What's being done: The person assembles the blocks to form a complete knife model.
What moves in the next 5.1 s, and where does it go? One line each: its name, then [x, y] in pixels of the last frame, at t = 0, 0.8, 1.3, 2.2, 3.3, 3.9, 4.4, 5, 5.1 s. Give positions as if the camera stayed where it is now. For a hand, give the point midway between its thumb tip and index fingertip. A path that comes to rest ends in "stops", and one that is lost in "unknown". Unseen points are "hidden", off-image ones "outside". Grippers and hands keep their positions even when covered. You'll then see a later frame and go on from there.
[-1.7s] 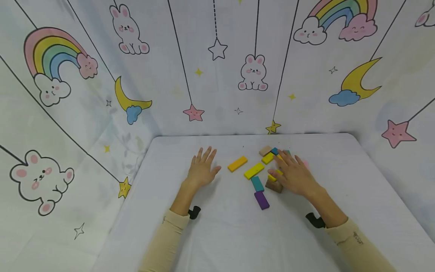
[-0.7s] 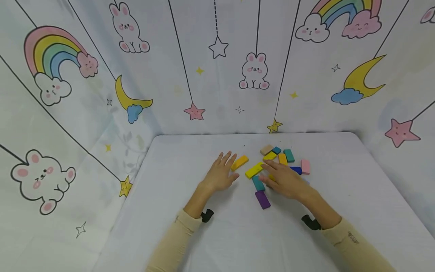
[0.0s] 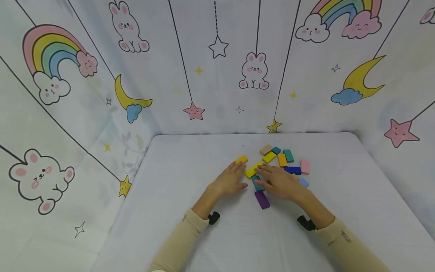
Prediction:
long orange block: [239, 162] [239, 162] [237, 162] [226, 163] [221, 160] [220, 158] stops
long yellow block: [255, 170] [255, 169] [254, 170] [252, 167] [244, 161] [240, 158] stops
left hand: [248, 175] [247, 174] [245, 173] [236, 173] [230, 170] [229, 168] stops
right hand: [257, 178] [253, 181] [252, 181] [250, 176] [240, 168] [236, 165] [234, 163] unknown

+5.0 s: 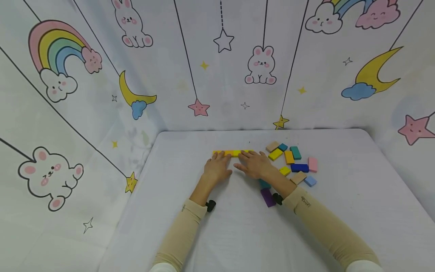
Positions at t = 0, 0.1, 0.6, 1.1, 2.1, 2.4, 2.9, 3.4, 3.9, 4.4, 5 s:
short yellow block: [275, 154] [275, 154] [275, 154] [275, 154] [275, 154] [274, 154] [271, 155] [269, 154] [266, 153] [262, 153] [261, 153]
left hand: [232, 163] [233, 163] [236, 161] [241, 163] stops

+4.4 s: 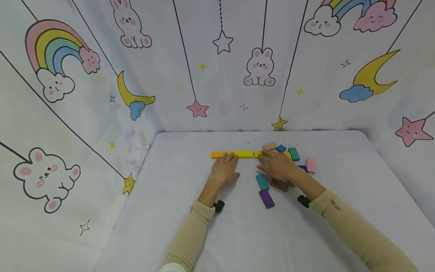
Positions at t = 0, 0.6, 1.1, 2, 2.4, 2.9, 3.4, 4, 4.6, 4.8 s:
right hand: [260, 162] [257, 161] [258, 161] [268, 154] [270, 155] [270, 158] [270, 160] stops

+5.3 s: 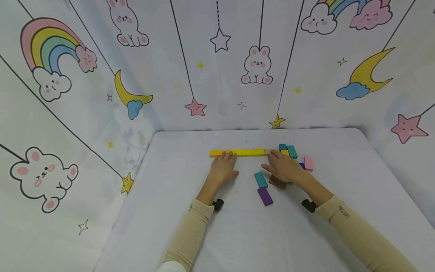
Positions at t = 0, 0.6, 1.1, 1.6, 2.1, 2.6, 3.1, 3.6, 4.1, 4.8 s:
right hand: [267, 160] [273, 159] [280, 162] [283, 171] [282, 169] [284, 169] [282, 162] stops

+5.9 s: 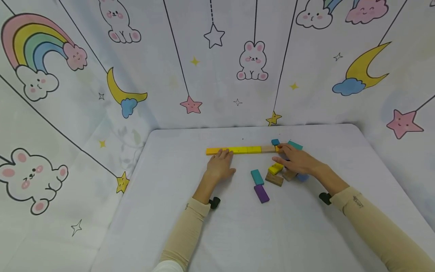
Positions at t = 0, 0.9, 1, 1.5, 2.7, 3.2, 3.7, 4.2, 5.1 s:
short yellow block: [275, 168] [275, 168] [275, 168] [275, 168] [275, 168] [270, 168] [265, 164] [260, 163] [252, 160]
right hand: [279, 155] [277, 154] [278, 154] [278, 155] [277, 175] [273, 175] [267, 176] [263, 173] [254, 170]

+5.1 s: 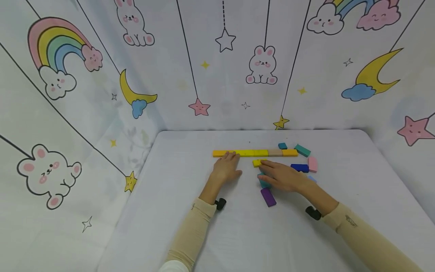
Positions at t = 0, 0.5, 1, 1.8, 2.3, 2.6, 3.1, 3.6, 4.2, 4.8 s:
short yellow block: [260, 163] [257, 161] [255, 160] stops
teal block: [264, 181] [264, 181] [264, 181] [264, 181] [264, 181] [264, 181] [264, 181] [263, 180] [267, 177] [270, 168]
right hand: [261, 173] [258, 171] [255, 169] [252, 167] [252, 167] [253, 168] [258, 177] [265, 185] [270, 179] [275, 172]

